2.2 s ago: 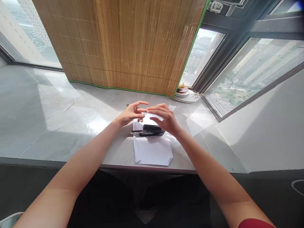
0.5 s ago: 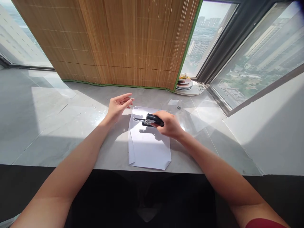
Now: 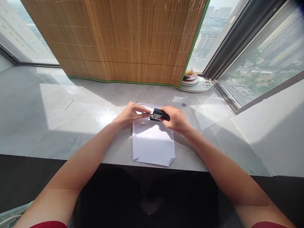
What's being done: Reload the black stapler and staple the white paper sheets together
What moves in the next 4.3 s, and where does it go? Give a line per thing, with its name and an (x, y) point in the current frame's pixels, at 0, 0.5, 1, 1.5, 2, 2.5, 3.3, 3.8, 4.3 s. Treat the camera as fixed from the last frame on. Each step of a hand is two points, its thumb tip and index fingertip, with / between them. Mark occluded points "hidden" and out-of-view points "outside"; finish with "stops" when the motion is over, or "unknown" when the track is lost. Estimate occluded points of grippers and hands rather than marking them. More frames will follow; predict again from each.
black stapler: (160, 115) (160, 115) (160, 116) (167, 113) (164, 116) (184, 108) (176, 111) (173, 113) (170, 114)
white paper sheets: (153, 136) (153, 136) (153, 136) (153, 136) (153, 136) (154, 134) (152, 137) (152, 141) (152, 142)
left hand: (150, 116)/(152, 112) (150, 118)/(151, 114) (150, 119)/(152, 115) (149, 118)/(152, 112) (154, 117)/(154, 111) (141, 108)/(145, 109) (154, 120)/(159, 117) (157, 126)/(164, 122) (156, 127)/(164, 123)
right hand: (161, 118)/(158, 113) (161, 118)/(158, 113) (162, 118)/(158, 114) (165, 117)/(163, 113) (162, 118)/(161, 112) (180, 110)/(182, 106) (172, 114)/(172, 111) (168, 115)/(165, 112) (164, 112)/(160, 110)

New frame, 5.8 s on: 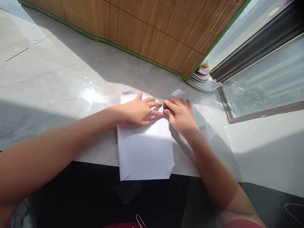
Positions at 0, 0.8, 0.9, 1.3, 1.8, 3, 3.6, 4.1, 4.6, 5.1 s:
black stapler: (168, 108) (184, 102) (185, 103) (174, 105) (214, 137) (214, 137) (214, 137) (214, 137) (118, 102) (118, 101)
white paper sheets: (145, 136) (143, 136) (144, 136) (145, 134) (145, 134) (145, 134) (145, 134) (178, 136) (112, 117) (111, 119)
left hand: (153, 120)/(163, 117) (153, 119)/(164, 113) (153, 119)/(163, 113) (147, 91)/(153, 93) (127, 73)/(131, 75) (120, 70)/(122, 67) (120, 70)/(122, 68) (118, 68)/(121, 65) (72, 27)/(68, 42) (75, 30)/(70, 44)
right hand: (167, 109)/(162, 108) (182, 101)/(180, 97) (180, 106)/(182, 100) (163, 109)/(170, 111) (185, 96)/(191, 107) (213, 120)/(207, 122) (209, 119)/(209, 126) (168, 103)/(171, 94) (112, 84)/(112, 75) (175, 94)/(173, 103)

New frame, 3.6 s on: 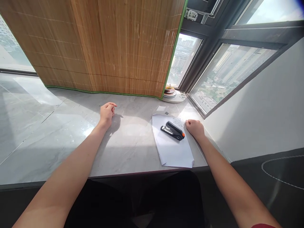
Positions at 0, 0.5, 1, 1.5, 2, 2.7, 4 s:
black stapler: (173, 131) (173, 131) (116, 127) (117, 128) (116, 128) (140, 126) (144, 124)
white paper sheets: (172, 141) (166, 141) (115, 140) (114, 141) (114, 141) (140, 139) (141, 136)
left hand: (114, 108)/(116, 106) (113, 107)/(115, 105) (87, 97)/(84, 104) (88, 97)/(86, 104) (92, 97)/(88, 104) (132, 122)/(134, 124) (132, 112)/(133, 116)
right hand: (187, 121)/(189, 127) (154, 119)/(155, 112) (110, 118)/(109, 111) (157, 111)/(157, 118) (120, 127)/(124, 125) (142, 133)/(141, 127) (155, 122)/(157, 126)

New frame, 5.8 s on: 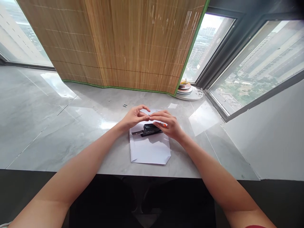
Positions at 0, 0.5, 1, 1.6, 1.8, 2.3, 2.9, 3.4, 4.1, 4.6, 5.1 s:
black stapler: (151, 130) (151, 130) (151, 130) (151, 130) (153, 129) (161, 121) (161, 121) (160, 122) (159, 125) (161, 122) (162, 121)
small strip of staples: (125, 106) (125, 106) (130, 105) (136, 103) (142, 106) (146, 111) (146, 115) (146, 116) (146, 116) (146, 113) (148, 117)
small strip of staples: (149, 116) (160, 112) (178, 111) (177, 108) stops
left hand: (153, 117)/(150, 113) (145, 108)/(143, 104) (128, 109)/(131, 109) (136, 105)/(137, 104) (143, 107)/(142, 105) (148, 113)/(146, 110) (150, 117)/(146, 115) (144, 115)/(149, 116) (146, 118)/(150, 117) (147, 114)/(148, 113) (149, 118)/(150, 116)
right hand: (154, 121)/(149, 120) (162, 113)/(161, 115) (179, 113)/(175, 111) (159, 124)/(156, 119) (153, 131)/(149, 125) (160, 123)/(158, 117) (160, 123)/(157, 118) (159, 124)/(157, 119) (159, 127)/(156, 122) (160, 125)/(158, 118) (160, 123)/(158, 117)

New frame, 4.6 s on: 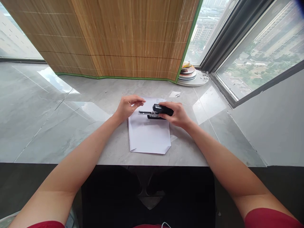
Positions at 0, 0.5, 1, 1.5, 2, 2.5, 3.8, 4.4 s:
black stapler: (161, 111) (161, 110) (161, 110) (161, 110) (161, 112) (161, 111) (158, 115) (177, 103)
small strip of staples: (143, 103) (146, 106) (147, 109) (147, 110) hidden hidden hidden hidden
left hand: (145, 103)/(146, 103) (147, 108)/(148, 106) (149, 111)/(149, 111) (149, 113)/(149, 111) (150, 113)/(149, 112) (149, 114)/(148, 112) (151, 112)/(149, 108) (135, 102)/(140, 101)
right hand: (159, 115)/(157, 108) (159, 113)/(157, 107) (160, 112)/(158, 106) (160, 112)/(157, 107) (160, 113)/(157, 109) (161, 114)/(158, 109) (157, 115)/(155, 110) (176, 105)/(174, 98)

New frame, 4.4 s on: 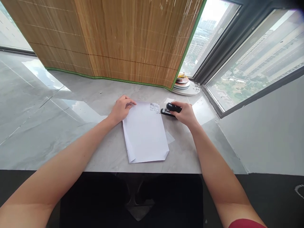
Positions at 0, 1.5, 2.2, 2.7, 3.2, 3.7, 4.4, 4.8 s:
black stapler: (172, 110) (164, 113) (162, 113) (164, 112) (174, 107) (146, 118) (150, 121) (152, 121)
white paper sheets: (144, 132) (147, 138) (146, 138) (146, 138) (146, 138) (143, 136) (143, 136) (149, 137)
left hand: (132, 106)/(136, 106) (152, 128)/(160, 121) (152, 128)/(159, 120) (151, 128)/(158, 120) (151, 127)/(157, 120) (124, 103)/(130, 105) (122, 104)/(125, 104) (122, 103)/(125, 104)
right hand: (171, 111)/(169, 105) (161, 112)/(157, 110) (161, 113)/(156, 113) (162, 113)/(157, 109) (174, 108)/(174, 103) (143, 121)/(143, 116) (164, 105)/(160, 111) (156, 128)/(147, 111)

